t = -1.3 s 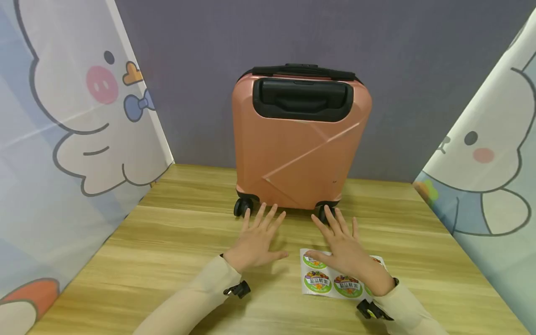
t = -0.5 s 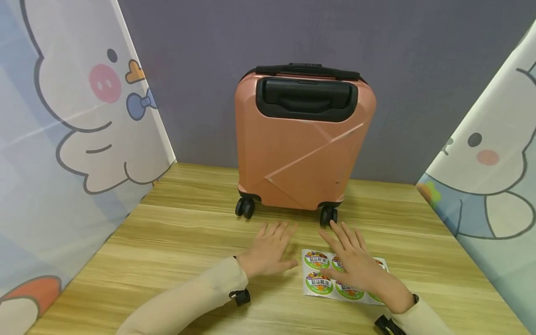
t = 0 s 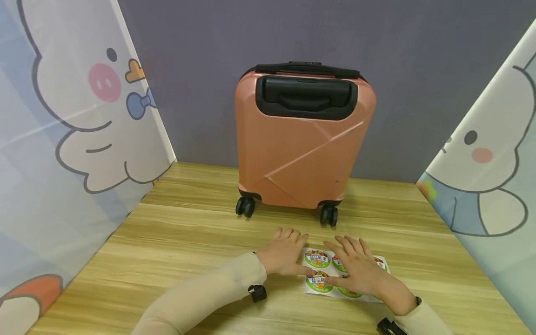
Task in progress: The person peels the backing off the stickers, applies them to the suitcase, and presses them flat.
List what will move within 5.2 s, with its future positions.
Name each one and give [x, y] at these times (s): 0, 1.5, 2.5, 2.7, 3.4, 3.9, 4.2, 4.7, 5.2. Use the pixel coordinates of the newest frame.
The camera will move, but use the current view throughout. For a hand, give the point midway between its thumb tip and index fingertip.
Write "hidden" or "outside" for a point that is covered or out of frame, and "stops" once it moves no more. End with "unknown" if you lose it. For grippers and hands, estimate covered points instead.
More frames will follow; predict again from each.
white sticker backing sheet: [347, 274] [339, 265] [336, 251] [333, 249] [330, 248] [330, 249] [332, 251] [333, 252] [329, 247]
oval green fruit sticker: [317, 259] [311, 247] [308, 235] [307, 235] [306, 236] stops
oval green fruit sticker: [343, 262] [337, 254] [335, 240] [332, 238] hidden hidden hidden hidden hidden
left hand: [312, 259] [310, 262] [305, 232] [302, 230] [301, 227] [300, 229] [301, 229] [300, 230] [296, 226]
right hand: [326, 267] [321, 247] [320, 234] [317, 232] [304, 233] stops

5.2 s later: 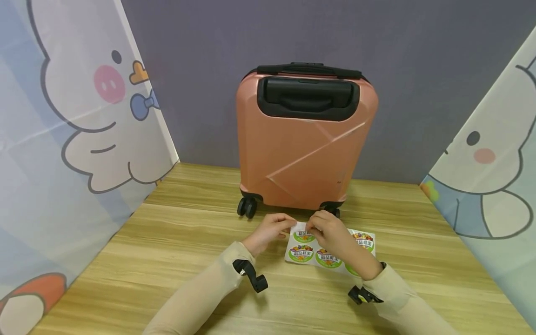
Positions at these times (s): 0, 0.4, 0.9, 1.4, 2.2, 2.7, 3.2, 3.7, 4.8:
left hand: [297, 226] [296, 226] [297, 226] [299, 233] [295, 233] [292, 229] [291, 229] [286, 231] [286, 226]
right hand: [309, 234] [309, 231] [311, 228] [314, 229] [312, 231] [315, 226] stops

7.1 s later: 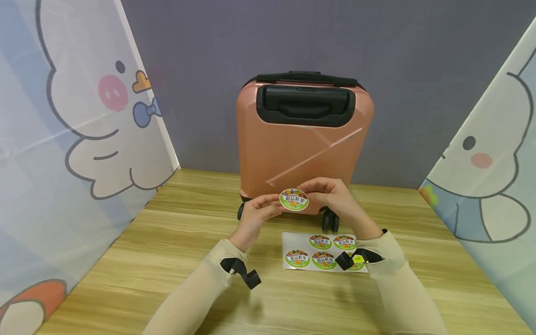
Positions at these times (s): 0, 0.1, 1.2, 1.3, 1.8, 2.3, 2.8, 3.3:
oval green fruit sticker: [294, 199] [294, 199] [289, 182] [288, 181] [284, 171] [281, 162] [278, 152] [275, 145]
left hand: [279, 203] [279, 203] [274, 185] [273, 183] [267, 174] [263, 164] [258, 154] [254, 148]
right hand: [304, 193] [304, 193] [300, 174] [299, 173] [295, 163] [292, 153] [291, 139] [285, 135]

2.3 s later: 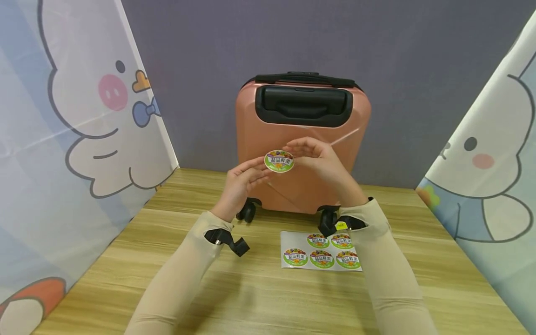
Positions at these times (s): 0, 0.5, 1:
oval green fruit sticker: [280, 161] [276, 151] [273, 144]
left hand: [262, 163] [256, 153] [253, 148]
right hand: [290, 152] [289, 139] [283, 135]

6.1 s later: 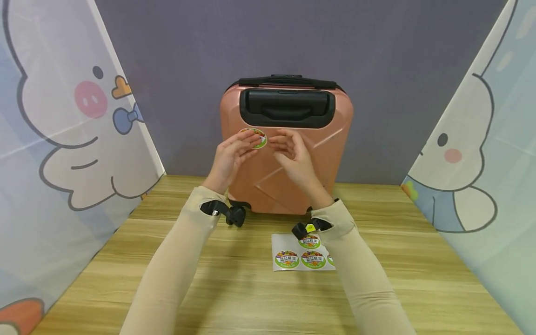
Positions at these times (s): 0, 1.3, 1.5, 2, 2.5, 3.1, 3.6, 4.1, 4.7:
left hand: [249, 133] [284, 201] [286, 208] [294, 226] [299, 241] [299, 245] [299, 245] [296, 242] [294, 235]
right hand: [275, 141] [302, 201] [304, 208] [308, 226] [310, 236] [310, 240] [308, 240] [303, 245] [301, 240]

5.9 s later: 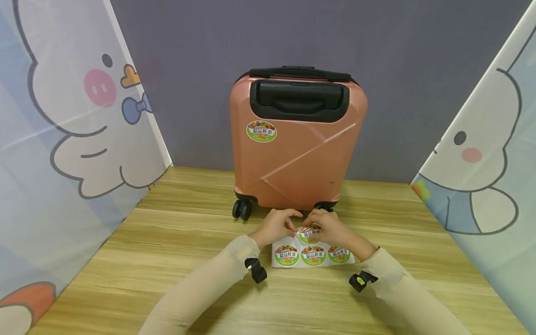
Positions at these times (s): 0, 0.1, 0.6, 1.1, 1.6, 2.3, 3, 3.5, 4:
left hand: [299, 229] [300, 230] [300, 232] [300, 231] [294, 226] [290, 225] [290, 226] [287, 227] [285, 227]
right hand: [306, 239] [306, 239] [307, 235] [308, 233] [310, 233] [311, 233] [315, 232] stops

